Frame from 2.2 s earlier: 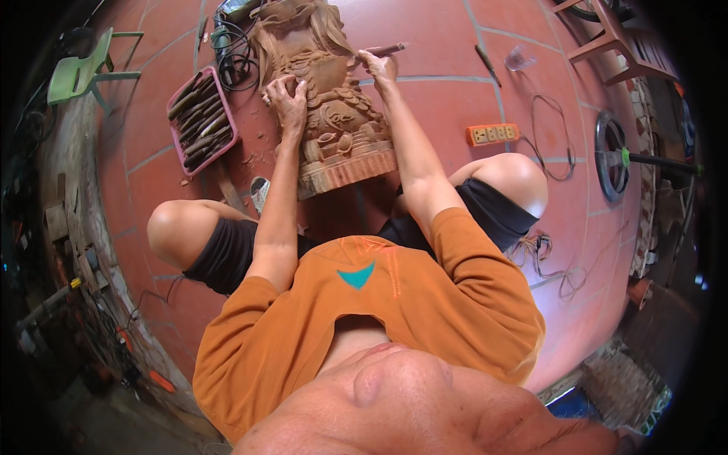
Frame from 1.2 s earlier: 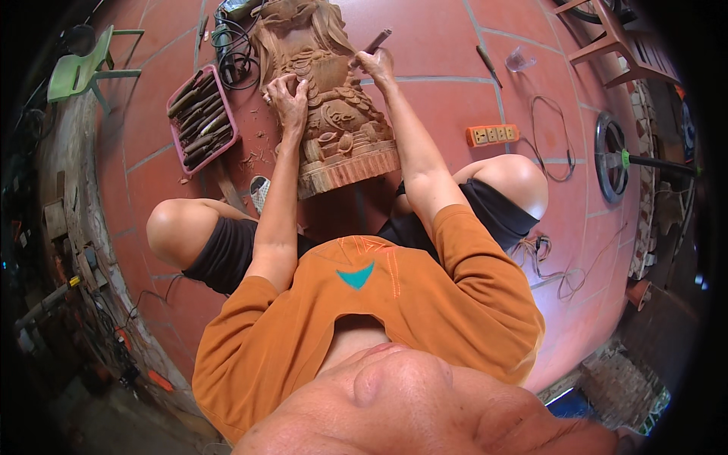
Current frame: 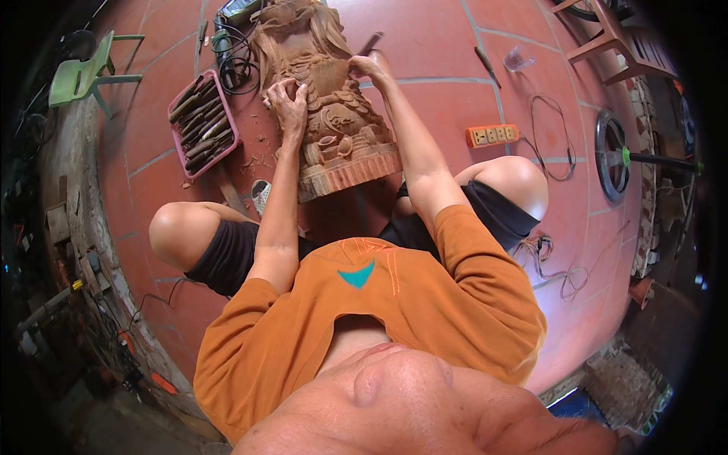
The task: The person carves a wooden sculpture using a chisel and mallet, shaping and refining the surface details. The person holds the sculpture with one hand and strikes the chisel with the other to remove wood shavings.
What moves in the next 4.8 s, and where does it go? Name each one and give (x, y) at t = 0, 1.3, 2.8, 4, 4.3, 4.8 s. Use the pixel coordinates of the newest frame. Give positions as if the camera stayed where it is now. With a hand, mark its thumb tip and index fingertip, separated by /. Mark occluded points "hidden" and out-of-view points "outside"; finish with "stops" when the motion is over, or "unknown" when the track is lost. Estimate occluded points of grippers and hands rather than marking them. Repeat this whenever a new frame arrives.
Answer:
wood-handled carving chisel: (366, 48) (373, 54) (370, 55) (367, 58) (358, 66) (362, 66)
right hand: (352, 58)/(353, 63) (351, 57)/(351, 56) (350, 62)/(350, 61) (345, 66)/(346, 65) (345, 78)/(347, 76) (347, 82)/(349, 80)

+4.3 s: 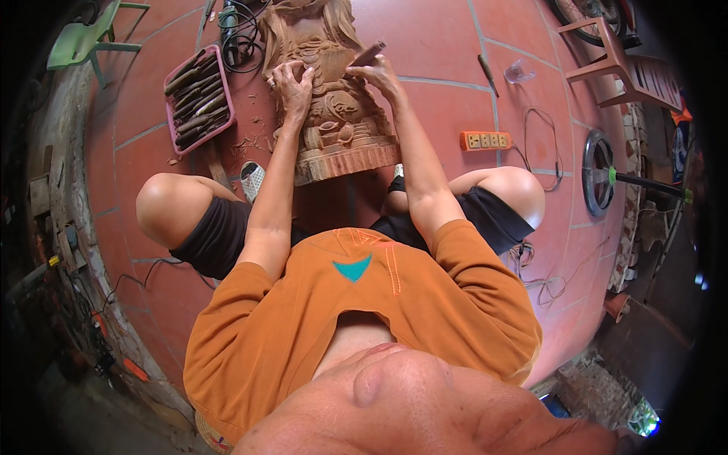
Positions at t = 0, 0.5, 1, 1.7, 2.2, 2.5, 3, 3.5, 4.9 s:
wood-handled carving chisel: (365, 57) (369, 58) (369, 55) (370, 59) (378, 49) (373, 59) (381, 52) (380, 48) (373, 54)
right hand: (351, 67)/(352, 66) (352, 71)/(354, 70) (348, 61)/(350, 59) (351, 66)/(352, 65) (358, 50)/(359, 50) (353, 67)/(354, 66) (357, 55)/(359, 54) (359, 49)/(360, 46) (355, 59)/(356, 58)

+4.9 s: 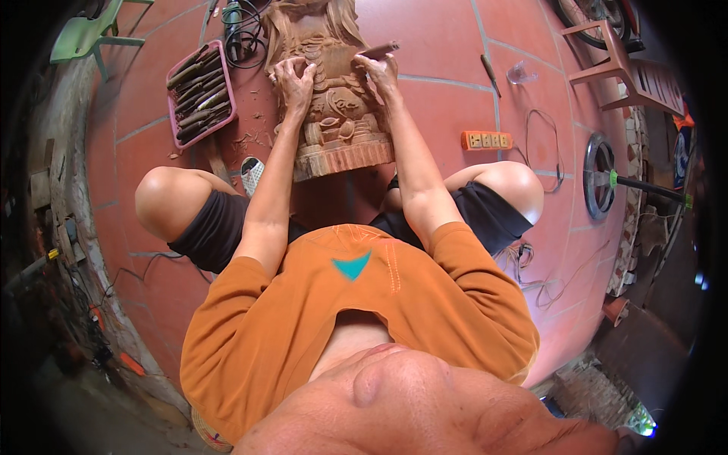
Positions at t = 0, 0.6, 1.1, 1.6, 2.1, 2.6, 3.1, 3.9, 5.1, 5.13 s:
wood-handled carving chisel: (375, 52) (342, 79) (328, 74) (344, 69) (346, 71) (349, 69) (351, 68) (353, 69) (359, 69) (359, 69)
left hand: (315, 66)/(303, 61) (323, 58)/(314, 52) (317, 84)/(323, 72) (328, 71)/(343, 62) (329, 76)/(347, 68) (329, 74)/(347, 66) (334, 72)/(346, 67) (343, 70)/(338, 66) (351, 70)/(347, 68) (350, 68)/(347, 67)
right hand: (357, 57)/(359, 56) (346, 73)/(345, 68) (364, 76)/(362, 64) (366, 79)/(367, 70) (368, 78)/(368, 69) (367, 78)/(365, 70) (368, 79)/(365, 72) (364, 77)/(361, 70) (370, 80)/(368, 71) (369, 81)/(367, 73)

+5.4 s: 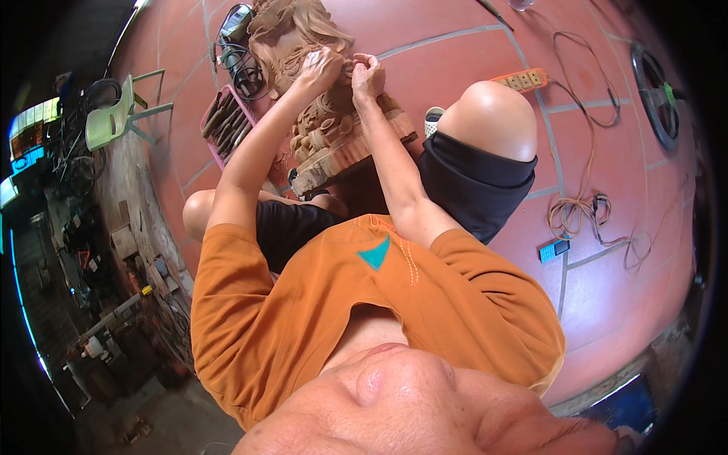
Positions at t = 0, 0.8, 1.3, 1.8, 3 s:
wood-handled carving chisel: (347, 61) (340, 58) hidden hidden (316, 79)
left hand: (334, 64)/(332, 63) (332, 56)/(334, 54) (336, 54)/(334, 54) (340, 55)/(337, 54) (306, 86)/(313, 79)

